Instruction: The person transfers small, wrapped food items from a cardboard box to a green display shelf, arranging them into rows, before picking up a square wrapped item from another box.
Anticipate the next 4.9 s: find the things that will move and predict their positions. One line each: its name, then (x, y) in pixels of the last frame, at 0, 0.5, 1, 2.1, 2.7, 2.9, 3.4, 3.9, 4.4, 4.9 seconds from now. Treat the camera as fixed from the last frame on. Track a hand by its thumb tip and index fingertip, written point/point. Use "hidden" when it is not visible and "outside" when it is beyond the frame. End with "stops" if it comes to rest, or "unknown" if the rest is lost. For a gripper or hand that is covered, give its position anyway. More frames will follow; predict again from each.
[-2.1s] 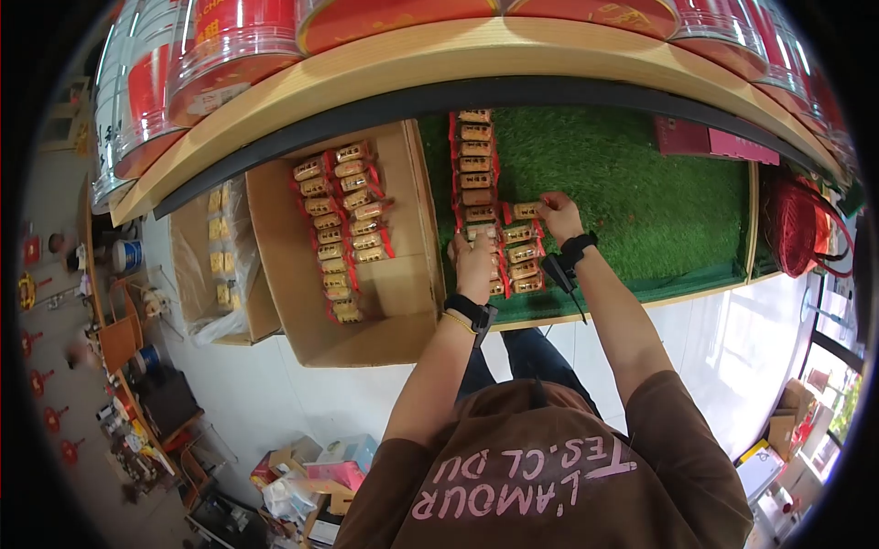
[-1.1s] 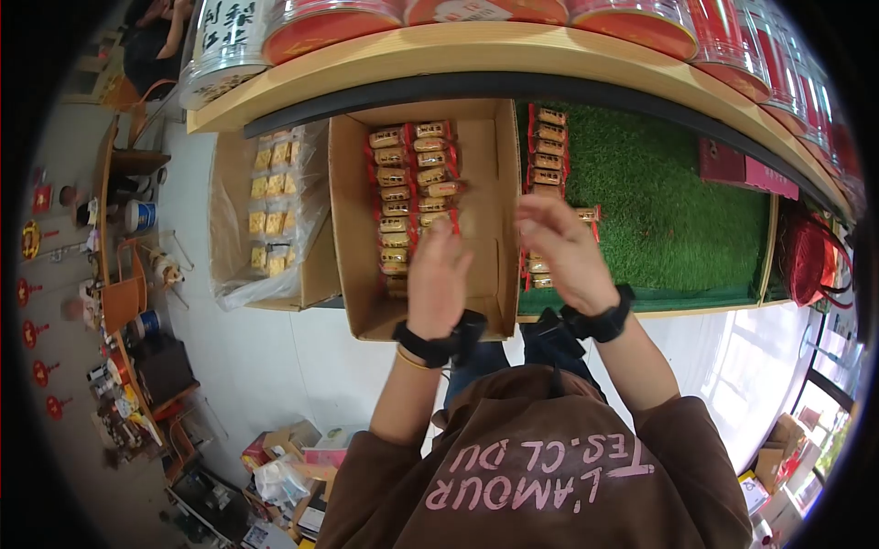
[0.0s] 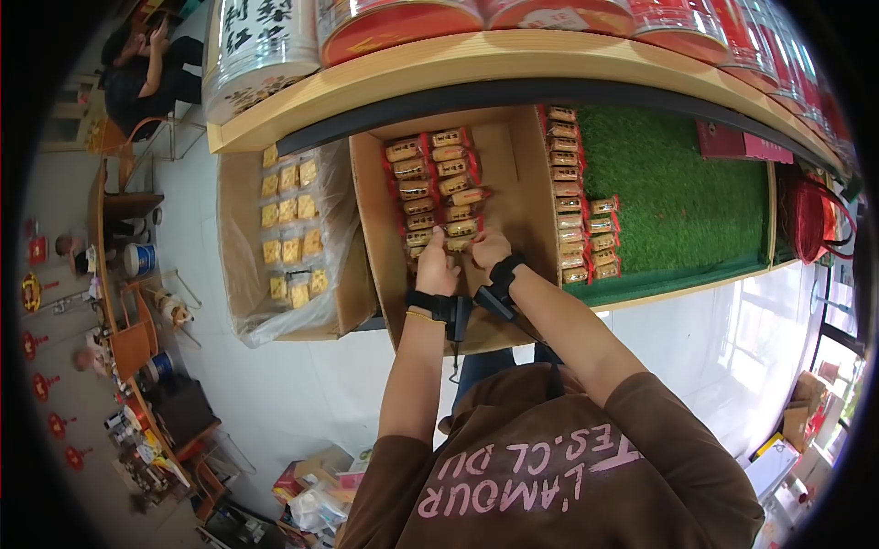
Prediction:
red-edged wrapped pastry: (460, 243) (544, 219) (609, 188) (601, 192) stops
red-edged wrapped pastry: (461, 228) (461, 228) (461, 228) (461, 228) (463, 233) (463, 235) (592, 207) (608, 165) (599, 174) (600, 177)
left hand: (436, 226)/(447, 232) (545, 232)/(535, 215) (614, 194)/(596, 189) (438, 220)/(445, 217) (447, 218)/(452, 227) (450, 221)/(456, 225) (586, 224)/(572, 201) (595, 186)/(581, 186) (590, 192)/(583, 193) (606, 211)/(593, 204)
right hand: (467, 246)/(475, 242) (570, 223)/(571, 219) (624, 182)/(621, 182) (508, 227)/(501, 210) (471, 234)/(477, 225) (468, 241)/(476, 234) (608, 207)/(595, 196) (623, 163)/(617, 157) (609, 169)/(602, 163) (617, 168)/(611, 155)

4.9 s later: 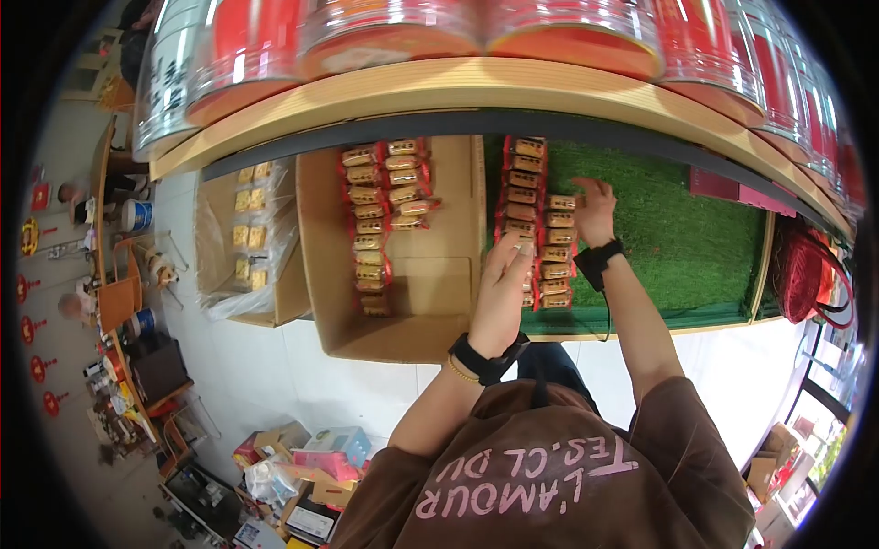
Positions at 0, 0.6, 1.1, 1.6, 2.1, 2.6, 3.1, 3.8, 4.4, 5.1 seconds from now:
red-edged wrapped pastry: (415, 207) (415, 207) (414, 211) (389, 213) (485, 238) (590, 247) (587, 203) (559, 191) hidden hidden
left hand: (523, 248)/(520, 236) (374, 208)/(384, 205) (387, 209)/(397, 207) (364, 214)/(364, 219) (461, 248)/(447, 220) (575, 267)/(579, 261) (573, 215)/(577, 208) (534, 216)/(499, 199) (542, 250)/(517, 225) (488, 273)/(482, 241)
right hand: (578, 196)/(573, 182) (402, 211)/(414, 193) (433, 205)/(433, 200) (414, 224)/(412, 212) (514, 256)/(524, 219) (613, 235)/(608, 227) (593, 214)/(593, 194) (567, 193)/(569, 187) (543, 146)/(537, 129) (531, 155)/(534, 136)

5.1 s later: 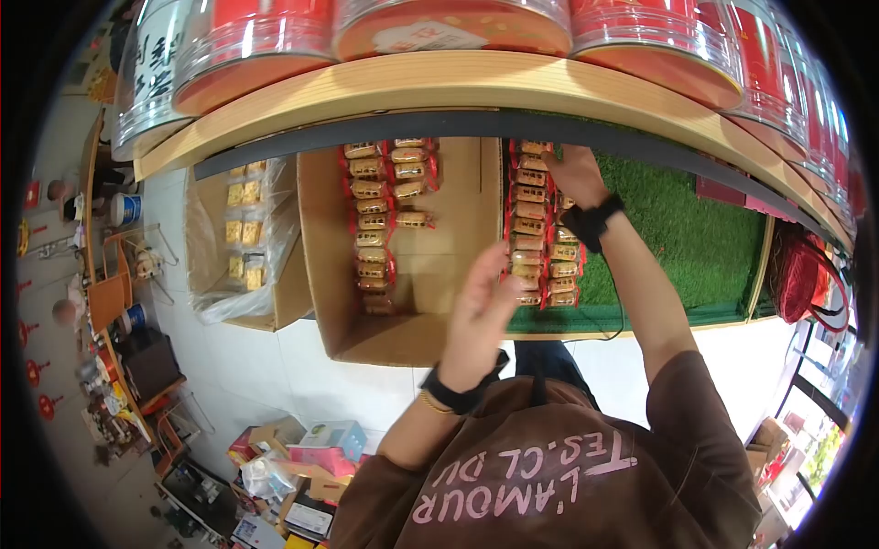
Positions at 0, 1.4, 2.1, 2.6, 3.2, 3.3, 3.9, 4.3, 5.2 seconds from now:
red-edged wrapped pastry: (412, 218) (404, 238) (603, 182) (587, 175) (569, 169) stops
red-edged wrapped pastry: (409, 188) (409, 188) (409, 188) (409, 188) (409, 188) (409, 188) (410, 200) (397, 209) (598, 177)
left hand: (517, 283)/(507, 247) (376, 233)/(388, 227) (597, 173)/(592, 166) (577, 200)/(569, 192) (428, 234)/(424, 200) (376, 216)/(385, 199) (399, 212)/(407, 209) (378, 213)/(393, 210) (599, 191)/(582, 170)
right hand: (549, 154)/(552, 133) (419, 242)/(419, 226) (602, 189)/(600, 171) (585, 167)/(589, 154) (506, 196)/(498, 166) (435, 204)/(427, 178) (418, 212)/(417, 192) (403, 218)/(399, 198) (606, 192)/(600, 171)

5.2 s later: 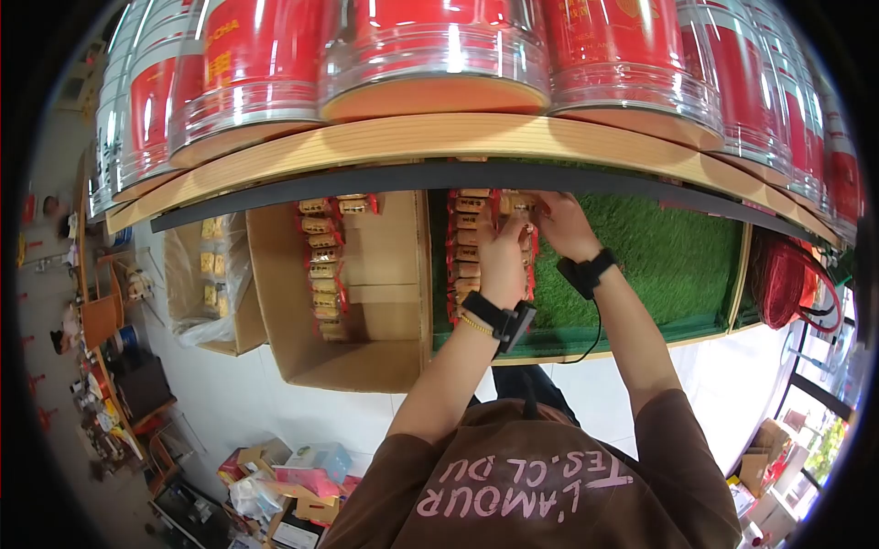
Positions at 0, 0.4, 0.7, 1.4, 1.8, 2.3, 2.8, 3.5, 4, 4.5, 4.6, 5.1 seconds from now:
red-edged wrapped pastry: (518, 202) (516, 191) (514, 184) (512, 173) (509, 184) stops
red-edged wrapped pastry: (354, 206) (354, 206) (354, 206) (354, 206) (354, 206) (354, 206) (358, 222) (426, 231) hidden hidden hidden (509, 166)
left hand: (519, 216)/(504, 196) (520, 219)/(512, 201) (523, 245)/(515, 229) (421, 301)/(433, 274) (330, 287)/(346, 262) (343, 232)/(342, 224) (353, 235)/(357, 229) (408, 262)/(408, 230) (508, 185)/(507, 182) (505, 205)/(505, 201) (503, 215)/(505, 202) (332, 249)/(342, 235)
right hand: (537, 215)/(529, 194) (532, 180)/(533, 167) (529, 179)/(531, 167) (515, 185)/(541, 159) (520, 160)/(531, 146) (348, 221)/(347, 203) (359, 229)/(356, 210) (445, 249)/(431, 216) (537, 167)/(535, 152) (534, 164)/(532, 151) (531, 164)/(529, 151) (370, 212)/(369, 187)

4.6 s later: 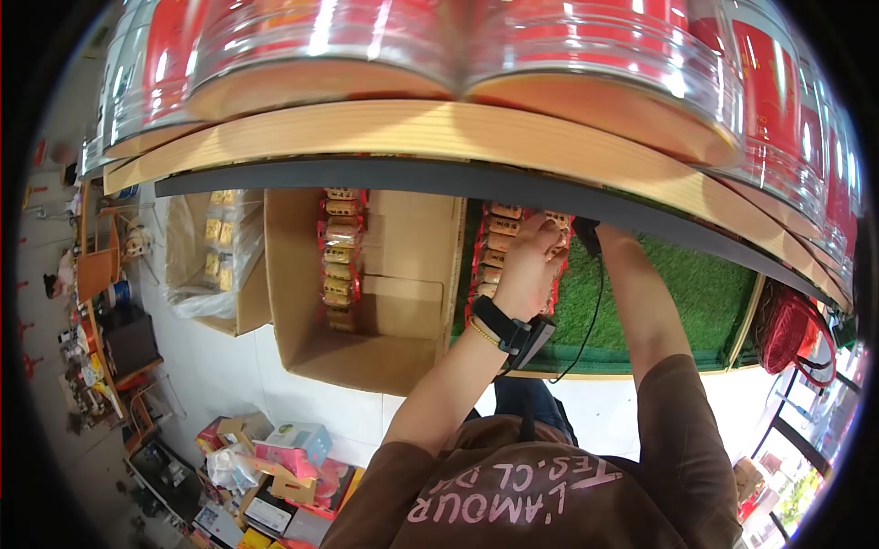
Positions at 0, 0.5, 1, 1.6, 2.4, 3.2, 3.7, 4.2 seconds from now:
red-edged wrapped pastry: (380, 176) (380, 176) (376, 177) (363, 257) (572, 346) (558, 342) hidden hidden
left hand: (553, 231)/(555, 217) (368, 242)/(380, 228) (361, 231)/(369, 228) (326, 258)/(339, 237) (546, 373)/(539, 354) (543, 385)/(540, 365) (348, 272)/(356, 246) (371, 229)/(373, 215)
right hand: (573, 177)/(573, 163) (420, 208)/(422, 179) (378, 186)/(377, 175) (356, 273)/(357, 259) (584, 363)/(585, 347) (568, 347)/(573, 330) (364, 245)/(370, 215) (394, 183)/(383, 156)

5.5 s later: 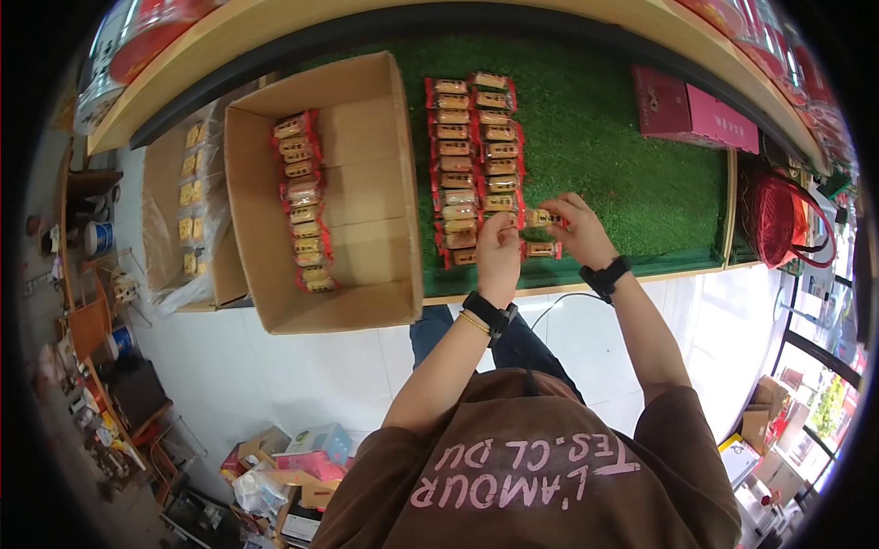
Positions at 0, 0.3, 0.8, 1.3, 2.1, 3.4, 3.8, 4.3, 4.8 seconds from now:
red-edged wrapped pastry: (304, 192) (304, 192) (304, 192) (304, 192) (302, 196) (551, 242) (547, 209) (534, 213) (512, 219)
left hand: (514, 230)/(513, 218) (519, 256)/(518, 246) (517, 263)/(517, 253) (273, 264)/(277, 248) (286, 203)/(297, 197) (546, 267)/(537, 250) (525, 278)/(526, 269) (443, 295)/(452, 278) (280, 229)/(289, 220)
right hand: (552, 228)/(546, 207) (559, 238)/(554, 220) (546, 238)/(546, 218) (317, 269)/(317, 238) (307, 199)/(314, 185) (567, 258)/(563, 238) (563, 217)/(554, 202) (524, 224)/(521, 201) (306, 236)/(307, 223)

